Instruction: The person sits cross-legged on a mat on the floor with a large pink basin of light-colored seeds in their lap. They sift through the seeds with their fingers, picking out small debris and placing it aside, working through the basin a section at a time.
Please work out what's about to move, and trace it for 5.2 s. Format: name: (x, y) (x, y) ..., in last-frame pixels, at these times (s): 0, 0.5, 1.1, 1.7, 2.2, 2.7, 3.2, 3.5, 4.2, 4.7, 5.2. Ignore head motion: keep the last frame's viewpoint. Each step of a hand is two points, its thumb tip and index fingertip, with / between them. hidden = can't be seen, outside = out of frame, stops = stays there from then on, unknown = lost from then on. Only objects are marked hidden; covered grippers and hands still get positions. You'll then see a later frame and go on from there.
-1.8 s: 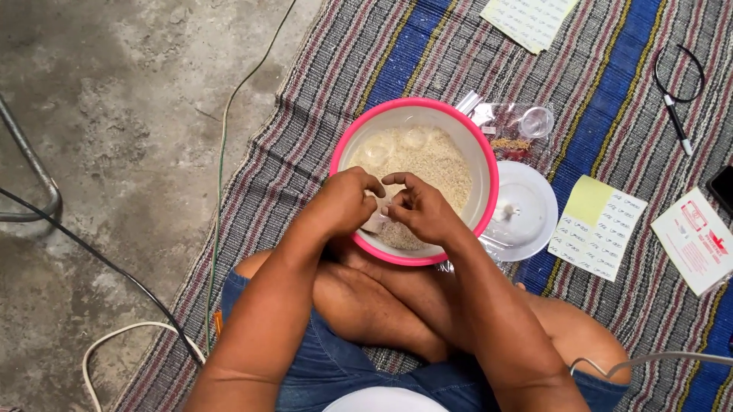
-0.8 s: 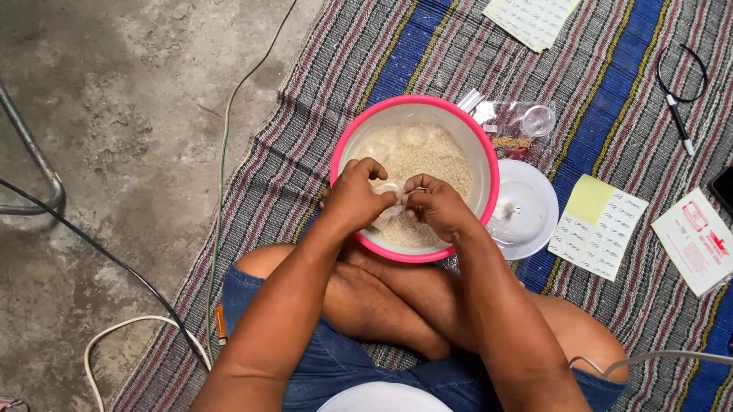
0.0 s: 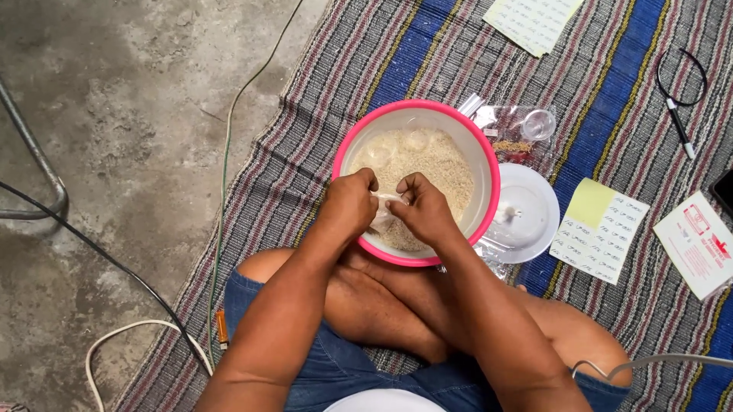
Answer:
left hand: (372, 201)/(373, 193) (366, 195)/(369, 192) (371, 199)/(380, 205) (367, 200)/(379, 194) (369, 192)/(385, 186) (368, 184)/(383, 171) stops
right hand: (389, 206)/(399, 191) (395, 210)/(397, 198) (403, 202)/(390, 200) (405, 211)/(391, 205) (405, 234)/(401, 233) (422, 222)/(413, 216) (428, 208)/(422, 200) (405, 222)/(401, 215) stops

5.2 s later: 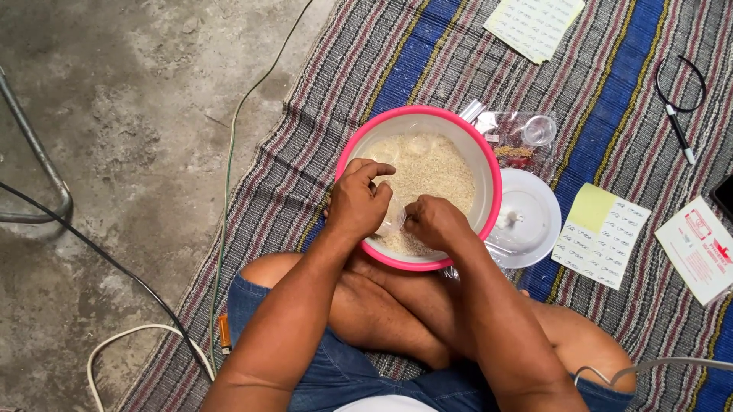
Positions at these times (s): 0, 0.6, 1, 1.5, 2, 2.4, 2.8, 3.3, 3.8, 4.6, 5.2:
right hand: (408, 227)/(410, 223) (434, 187)/(431, 180) (449, 174)/(437, 172) (456, 178)/(447, 170) (449, 214)/(439, 210) (446, 211)/(438, 209) (444, 214)/(433, 213) (438, 222)/(429, 224) (435, 223)/(426, 227) (437, 230)/(426, 229) (432, 235)/(424, 232)

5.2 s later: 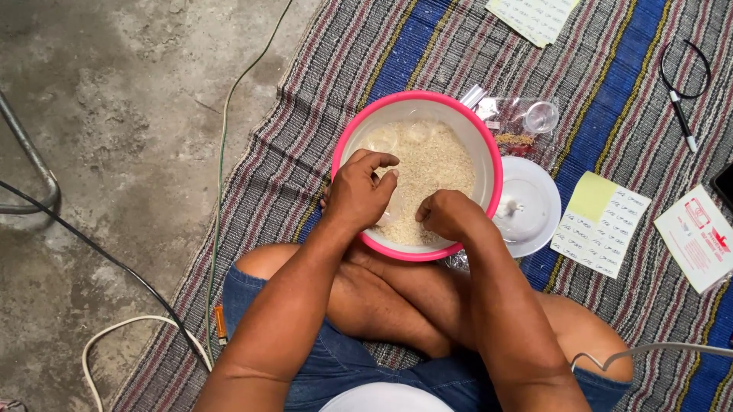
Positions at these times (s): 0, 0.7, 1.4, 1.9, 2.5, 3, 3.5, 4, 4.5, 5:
right hand: (430, 225)/(422, 222) (429, 224)/(425, 223) (478, 156)/(474, 151) (482, 153)/(478, 150) (521, 143)/(521, 145) (563, 142)/(566, 137) (439, 188)/(429, 182) (420, 207)/(416, 182) (445, 196)/(439, 185) (427, 189)/(426, 175)

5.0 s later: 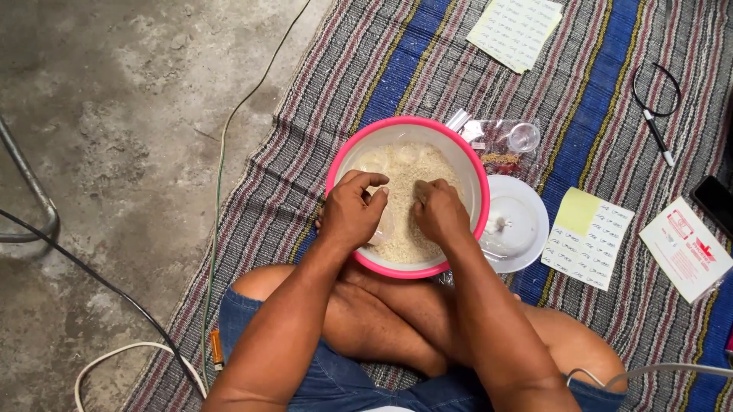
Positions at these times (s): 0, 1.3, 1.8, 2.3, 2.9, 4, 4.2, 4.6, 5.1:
right hand: (417, 205)/(416, 192) (410, 183)/(409, 172) (407, 181)/(408, 172) (406, 182)/(406, 174) (407, 182)/(406, 175) (437, 167)/(431, 165) (440, 167)/(433, 163) (467, 157)/(463, 155) (539, 154)/(551, 156)

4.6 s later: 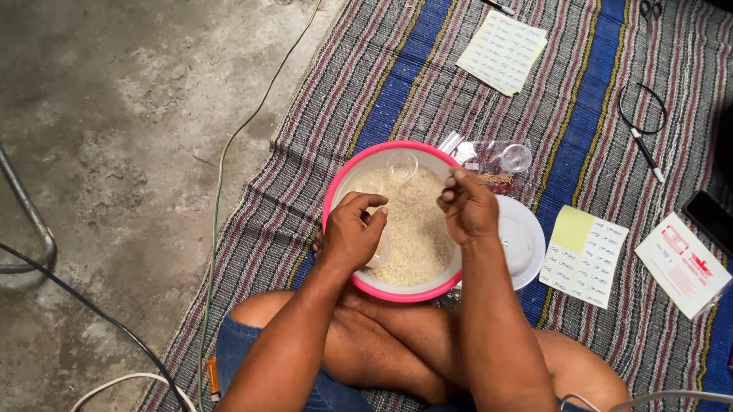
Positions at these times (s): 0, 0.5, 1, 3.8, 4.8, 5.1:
left hand: (381, 214)/(385, 204) (380, 212)/(384, 202) (380, 212)/(383, 203) outside (369, 258)/(376, 243) (385, 204)/(388, 186)
right hand: (462, 172)/(458, 170) (532, 168)/(544, 170) (429, 193)/(430, 168) (444, 253)/(444, 230) (446, 243)/(440, 230) (445, 237)/(438, 230)

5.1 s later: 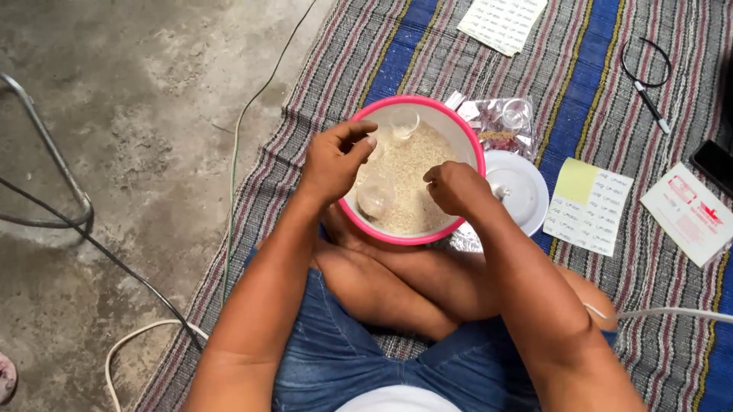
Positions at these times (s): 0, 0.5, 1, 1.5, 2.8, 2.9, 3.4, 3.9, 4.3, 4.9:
right hand: (435, 187)/(430, 183) (423, 166)/(418, 160) (427, 172)/(414, 170) (398, 192)/(393, 182) (422, 176)/(412, 177) (421, 178)/(411, 180) (421, 181)/(410, 182) (422, 182)/(410, 184) (411, 181)/(408, 184) (410, 181)/(409, 187)

